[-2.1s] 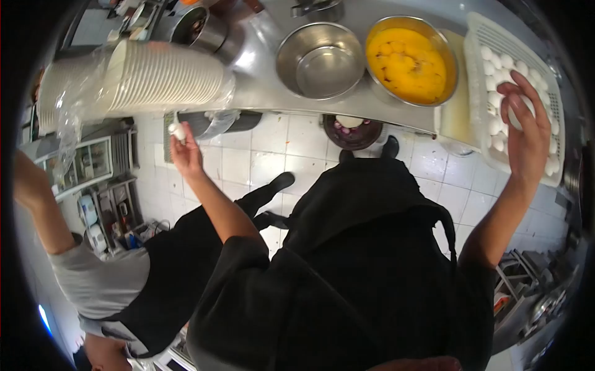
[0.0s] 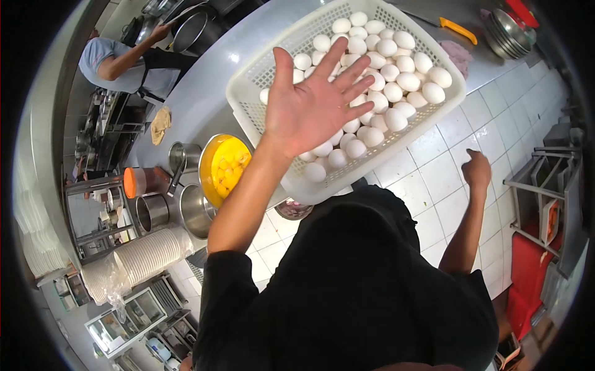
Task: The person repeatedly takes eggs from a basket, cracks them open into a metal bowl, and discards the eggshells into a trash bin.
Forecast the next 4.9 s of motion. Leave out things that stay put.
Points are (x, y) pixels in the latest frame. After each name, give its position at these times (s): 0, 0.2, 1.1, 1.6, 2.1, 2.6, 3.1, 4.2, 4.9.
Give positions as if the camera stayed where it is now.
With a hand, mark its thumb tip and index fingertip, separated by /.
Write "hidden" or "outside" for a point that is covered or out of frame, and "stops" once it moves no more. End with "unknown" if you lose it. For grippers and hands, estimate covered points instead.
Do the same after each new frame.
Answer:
white egg: hidden hidden (472, 168) (450, 172) (306, 132) (184, 200) (213, 181) (216, 161) (214, 162)
white egg: (433, 93) (433, 93) (433, 93) (438, 94) (226, 145) (206, 180) (199, 186) (209, 173) (208, 173)
left hand: (276, 49)/(350, 46) (299, 47)/(373, 48) (422, 97)/(427, 73) (430, 102)/(444, 92) (210, 144)/(222, 134) (193, 180)/(198, 172) (184, 183)/(192, 171) (211, 178)/(204, 173) (211, 176)/(204, 174)
right hand: (471, 158)/(474, 149) (475, 138)/(474, 136) (458, 160)/(455, 155) (451, 168)/(450, 157) (303, 145)/(302, 111) (188, 208)/(175, 195) (197, 179)/(202, 171) (213, 177)/(212, 162) (213, 177)/(207, 164)

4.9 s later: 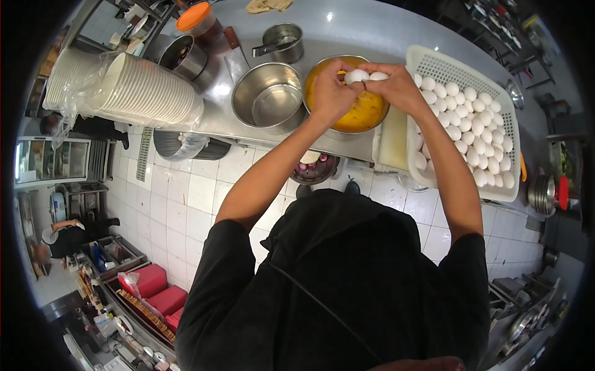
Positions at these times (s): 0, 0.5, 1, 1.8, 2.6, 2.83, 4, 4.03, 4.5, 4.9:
white egg: (378, 77) (383, 73) (378, 70) (447, 142) (509, 237) (510, 243) (373, 75) (359, 77) (376, 76) (364, 77)
white egg: (357, 77) (357, 73) (258, 93) hidden hidden hidden hidden hidden hidden hidden
white egg: (511, 182) (511, 182) (511, 182) (511, 182) (511, 182) (510, 185) (355, 80) (352, 82) (349, 78) (341, 79)
left hand: (359, 82)/(353, 73) (355, 81)/(354, 65) (251, 105)/(252, 84) (157, 157)/(163, 155) (498, 169)/(503, 162) (506, 183)/(516, 190) (345, 65)/(359, 67) (347, 66)/(360, 67) (361, 71)/(367, 63) (363, 82)/(361, 73)
right hand: (366, 85)/(361, 71) (371, 80)/(362, 64) (366, 60)/(367, 63) (457, 132)/(455, 123) (512, 240)/(513, 235) (511, 246)/(513, 242) (365, 89)/(379, 70) (359, 91)/(369, 72) (388, 71)/(377, 68) (370, 81)/(362, 73)

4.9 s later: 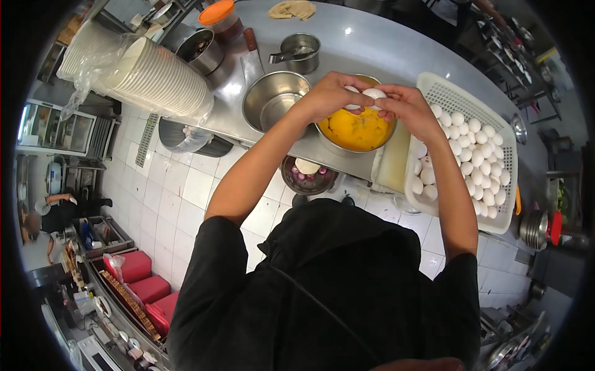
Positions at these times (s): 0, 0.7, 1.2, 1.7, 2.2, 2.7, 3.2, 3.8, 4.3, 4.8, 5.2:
white egg: (374, 97) (370, 97) (371, 92) (262, 69) (95, 149) hidden hidden hidden hidden hidden hidden
white egg: (351, 96) (351, 94) (351, 87) (203, 132) (176, 224) (227, 172) (370, 134) (360, 116) (355, 117) (338, 110) (338, 114)
white egg: hidden hidden hidden hidden hidden hidden (493, 162) (437, 131) (373, 108) (365, 110) (359, 107)
left hand: (373, 102)/(371, 93) (364, 104)/(360, 92) (363, 98)/(366, 80) (204, 110)/(221, 115) (167, 220)/(178, 214) (220, 158)/(231, 154) (361, 122)/(368, 119) (348, 100)/(360, 104) (350, 101)/(363, 101) (360, 110)/(360, 105) (357, 111)/(353, 104)
right hand: (380, 102)/(372, 93) (373, 105)/(367, 92) (379, 108)/(373, 82) (254, 84)/(270, 58) (106, 160)/(109, 143) (373, 114)/(376, 98) (488, 162)/(499, 168) (437, 136)/(447, 123) (371, 114)/(379, 99) (373, 109)/(366, 105) (366, 111)/(358, 102)

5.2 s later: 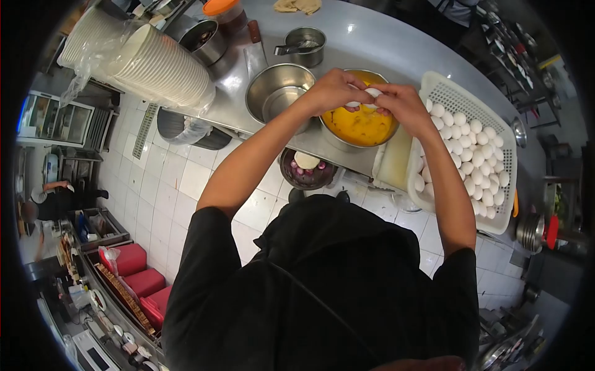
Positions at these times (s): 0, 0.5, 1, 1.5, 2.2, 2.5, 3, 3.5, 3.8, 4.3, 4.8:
white egg: (352, 101) (358, 91) (363, 78) (197, 169) (211, 167) (304, 136) (386, 123) (385, 104) (375, 102) (364, 91) (369, 84)
white egg: (372, 96) (375, 90) (382, 85) (144, 133) hidden hidden hidden hidden hidden hidden hidden
white egg: hidden hidden hidden hidden hidden hidden (501, 168) (453, 118) (387, 95) (396, 106) (392, 87)
left hand: (371, 100)/(365, 93) (373, 101)/(369, 85) (374, 89)/(374, 69) (187, 155)/(200, 153) (202, 155)/(215, 155) (303, 122)/(315, 120) (382, 101)/(392, 109) (377, 87)/(389, 92) (372, 84)/(385, 89) (369, 82)/(378, 82) (371, 97)/(380, 76)
right hand: (378, 101)/(370, 92) (377, 99)/(373, 84) (380, 97)/(380, 77) (148, 151)/(145, 114) (213, 100)/(214, 92) (484, 156)/(487, 150) (502, 174)/(507, 168) (455, 125)/(464, 111) (391, 106)/(402, 85) (387, 93)/(384, 86) (380, 93)/(374, 82)

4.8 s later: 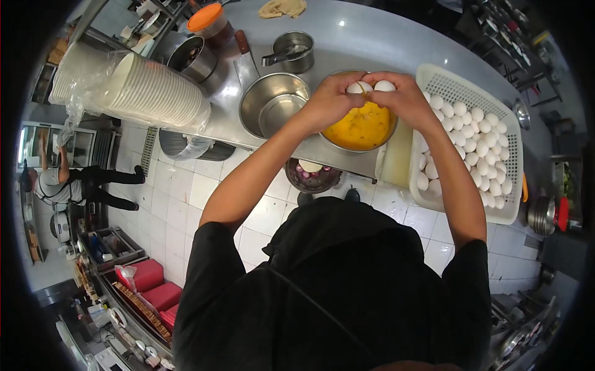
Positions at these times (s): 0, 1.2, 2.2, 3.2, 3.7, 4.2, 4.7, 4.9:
white egg: (359, 88) (116, 159) hidden hidden hidden hidden hidden hidden
white egg: (384, 88) (367, 110) (508, 225) (434, 121) (379, 103) (399, 113) (395, 95) (390, 87)
white egg: hidden hidden (491, 153) (372, 95) (353, 104) (373, 100) (372, 94) (368, 89)
left hand: (362, 103)/(371, 78) (104, 172)/(116, 171) (493, 168)/(494, 152) (363, 76)/(378, 81) (344, 85)/(356, 87) (379, 96)/(379, 86) (374, 101)/(370, 88) (373, 98)/(367, 83)
right hand: (371, 97)/(364, 84) (350, 114)/(354, 107) (505, 224)/(513, 218) (422, 134)/(449, 116) (370, 115)/(386, 95) (383, 104)/(378, 93) (383, 103)/(374, 90) (378, 97)/(370, 83)

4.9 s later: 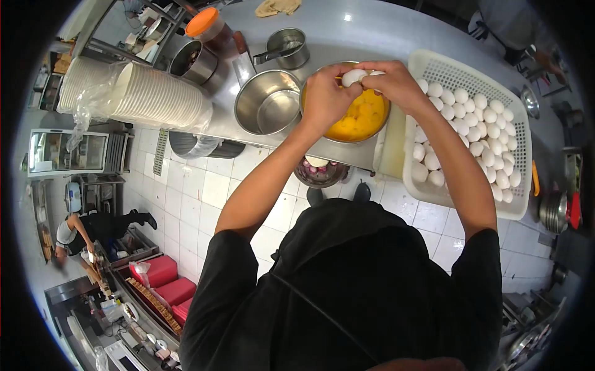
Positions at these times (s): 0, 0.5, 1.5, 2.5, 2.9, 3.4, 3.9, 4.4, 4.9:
white egg: (377, 74) (379, 74) (357, 104) (514, 222) (519, 200) (426, 72) (357, 76) (379, 75) (362, 74)
white egg: (354, 78) (351, 75) (147, 158) hidden hidden hidden hidden hidden hidden
white egg: hidden hidden hidden (506, 126) (497, 123) (368, 73) (352, 89) (349, 75) (336, 81)
left hand: (359, 86)/(352, 72) (348, 83)/(347, 67) (139, 160)/(147, 160) (490, 136)/(505, 134) (496, 131)/(496, 115) (355, 55)/(372, 62) (346, 72)/(361, 74) (370, 75)/(372, 66) (361, 82)/(353, 76)
right hand: (363, 84)/(357, 72) (366, 82)/(358, 66) (349, 83)/(345, 79) (517, 221)/(519, 214) (517, 202)/(524, 194) (414, 88)/(440, 62) (358, 87)/(365, 66) (392, 71)/(377, 69) (368, 77)/(356, 73)

